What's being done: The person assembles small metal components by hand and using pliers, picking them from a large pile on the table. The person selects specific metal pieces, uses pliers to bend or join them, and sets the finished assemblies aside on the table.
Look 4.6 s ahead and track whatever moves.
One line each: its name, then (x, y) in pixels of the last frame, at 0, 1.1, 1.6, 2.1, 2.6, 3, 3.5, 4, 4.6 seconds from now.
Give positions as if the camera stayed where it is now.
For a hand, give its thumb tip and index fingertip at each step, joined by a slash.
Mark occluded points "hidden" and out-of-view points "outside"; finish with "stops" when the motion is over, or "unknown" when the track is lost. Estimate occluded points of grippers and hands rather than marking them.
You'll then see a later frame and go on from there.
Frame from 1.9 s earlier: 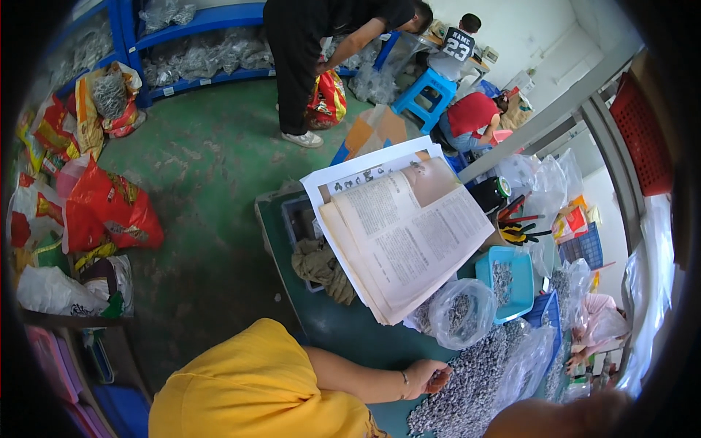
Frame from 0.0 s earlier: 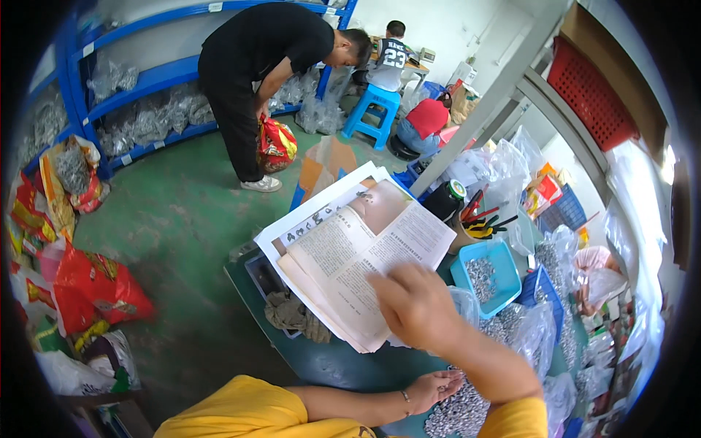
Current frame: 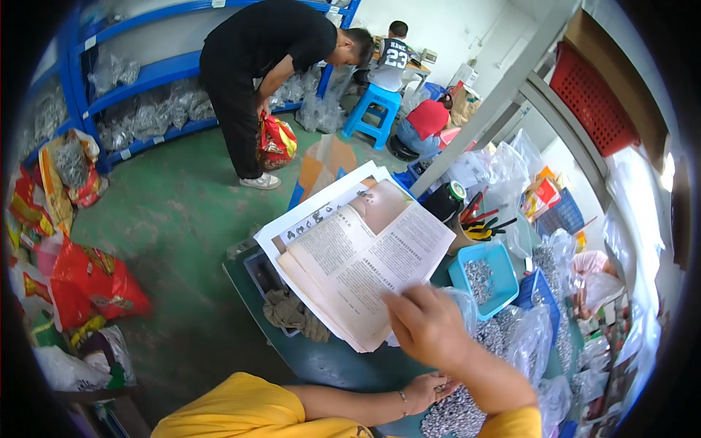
handful of small silver metal pieces: (441, 389) hidden hidden hidden (436, 390) (435, 400) (426, 396) (431, 410) (433, 418)
left hand: (446, 378)/(455, 376) (441, 375)/(448, 380) (446, 375)/(453, 379) (443, 374)/(449, 381) (439, 370)/(454, 379) (444, 388)/(455, 390) (437, 382)/(437, 392) (443, 399)/(437, 408) (444, 408)/(440, 417)
right hand: (394, 304)/(389, 292) (438, 394)/(441, 387) (441, 393)/(442, 386) (436, 395)/(440, 387) (460, 398)/(461, 392) (439, 409)/(445, 404) outside outside outside

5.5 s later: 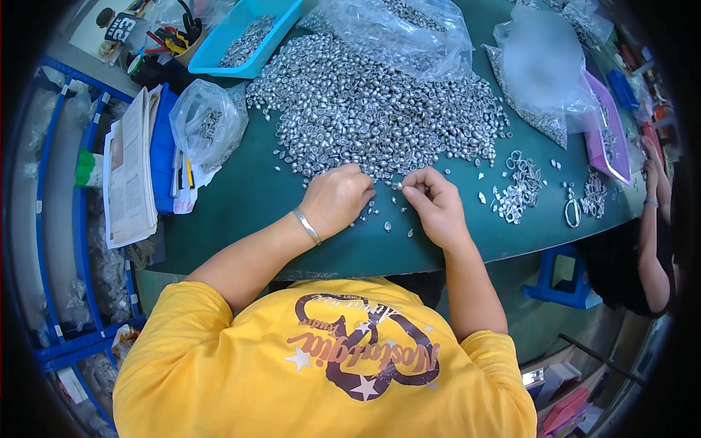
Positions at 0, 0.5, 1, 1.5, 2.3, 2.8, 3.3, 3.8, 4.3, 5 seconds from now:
small silver teardrop piece: hidden hidden hidden hidden hidden (360, 177) (314, 182) (314, 174) (328, 181) hidden
small silver teardrop piece: hidden hidden hidden hidden hidden (379, 163) (412, 184) (394, 176) (388, 184) hidden
left hand: (370, 193)/(368, 190) (374, 195)/(374, 188) (371, 182)/(375, 179) (357, 171)/(358, 167) (361, 172)/(365, 168) (353, 177)/(358, 171) (309, 177)/(314, 177) (309, 173)/(318, 166) (321, 180)/(329, 175) (323, 168)/(326, 164)
right hand: (407, 188)/(406, 187) (436, 189)/(434, 186) (401, 169)/(403, 171) (425, 165)/(421, 176) (393, 172)/(395, 169) (386, 166)/(384, 166) (417, 175)/(418, 178) (405, 163)/(397, 157) (392, 188)/(380, 173) (400, 182)/(398, 178)

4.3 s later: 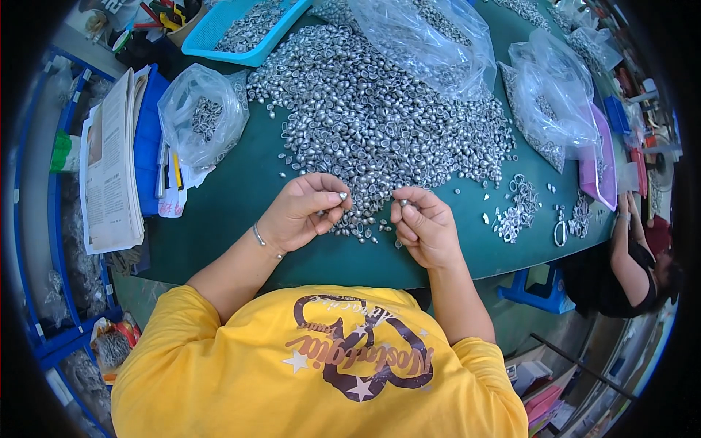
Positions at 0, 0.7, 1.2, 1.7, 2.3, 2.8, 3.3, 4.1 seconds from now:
small silver teardrop piece: hidden hidden hidden hidden (395, 204) (421, 209) hidden hidden
left hand: (335, 194)/(344, 189) (337, 180)/(340, 176) (364, 190)/(364, 180) (361, 181)/(361, 180) (355, 198)/(370, 190) (349, 200)/(357, 205) (345, 188)/(343, 183) (355, 199)/(355, 194)
right hand: (408, 207)/(396, 190) (413, 199)/(410, 195) (386, 187)/(395, 183) (396, 174)/(392, 181) (404, 191)/(393, 192) (431, 196)/(420, 196) (384, 202)/(385, 199) (418, 197)/(415, 196)

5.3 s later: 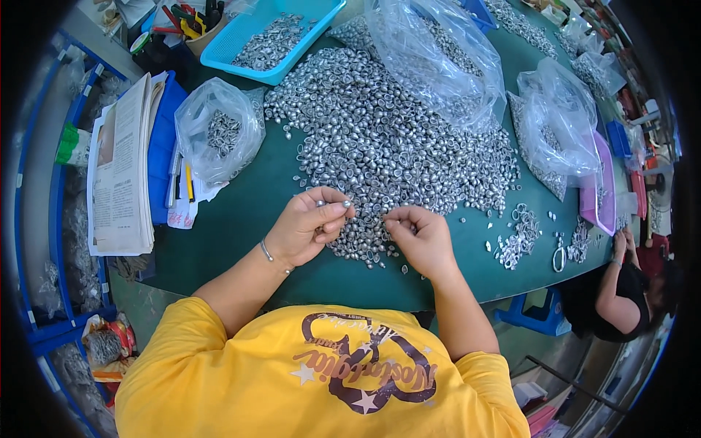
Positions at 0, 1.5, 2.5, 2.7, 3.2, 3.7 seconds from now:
left hand: (338, 206)/(344, 202) (331, 204)/(342, 196) (373, 201)/(373, 190) (373, 202)/(373, 191) (368, 202)/(369, 193) (366, 204)/(365, 202)
right hand: (388, 224)/(386, 220) (385, 219)/(390, 209) (387, 201)/(396, 202) (388, 202)/(398, 204) (389, 211)/(392, 203) (412, 204)/(406, 203)

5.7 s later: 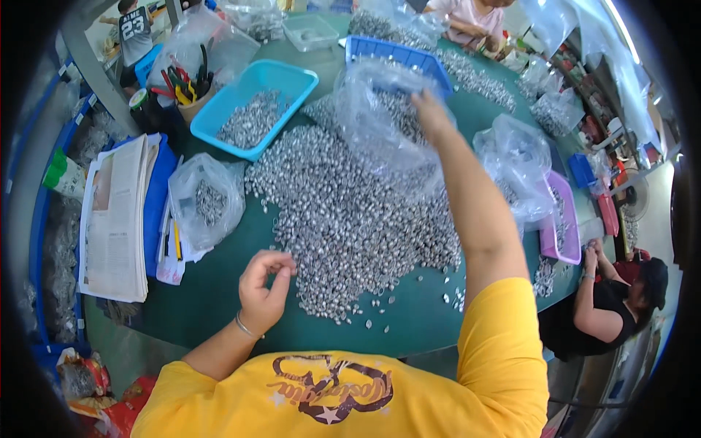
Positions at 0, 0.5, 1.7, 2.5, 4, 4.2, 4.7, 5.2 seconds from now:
small silver teardrop piece: hidden hidden (378, 314) (383, 315) (420, 301) hidden hidden hidden
left hand: (287, 267)/(289, 257) (339, 316)/(350, 294) (345, 316)/(352, 312) (358, 307)/(366, 305) (338, 290)/(341, 288) (366, 285)/(367, 282) (373, 280)/(375, 278) (361, 294)/(361, 292)
right hand: (412, 98)/(419, 93) (364, 330)/(355, 319) (382, 321)/(384, 315) (392, 315)/(387, 308) (409, 296)/(409, 297) (403, 292)/(401, 290) (395, 287)/(394, 286) (416, 291)/(412, 288)

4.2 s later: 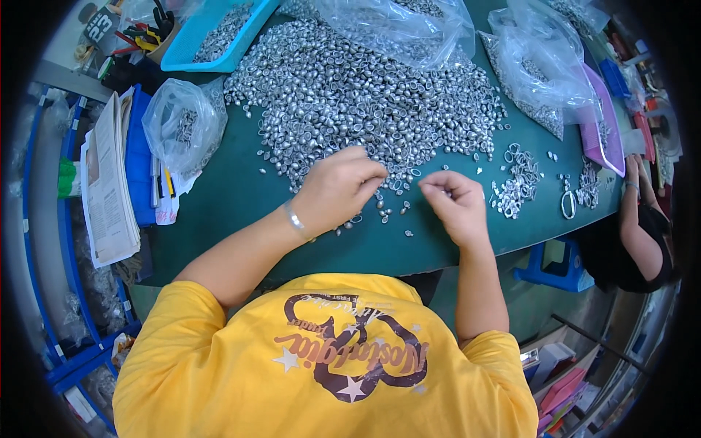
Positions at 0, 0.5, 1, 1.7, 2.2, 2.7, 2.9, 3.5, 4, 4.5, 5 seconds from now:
left hand: (377, 180)/(378, 176) (388, 175)/(389, 171) (367, 190)/(367, 186) (376, 171)/(379, 164) (343, 185)/(341, 180) (343, 187)/(339, 184) (350, 185)/(346, 180) (358, 180)/(356, 175) (361, 174)/(360, 173) (362, 165)/(361, 164) (362, 155)/(366, 155)
right hand: (426, 188)/(423, 185) (416, 182)/(415, 180) (442, 184)/(436, 179) (447, 156)/(444, 157) (345, 143)/(348, 142) (333, 157)/(338, 157) (339, 155)/(340, 149) (342, 152)/(342, 148) (351, 135)/(349, 131) (353, 125)/(355, 122) (358, 122)/(360, 119)

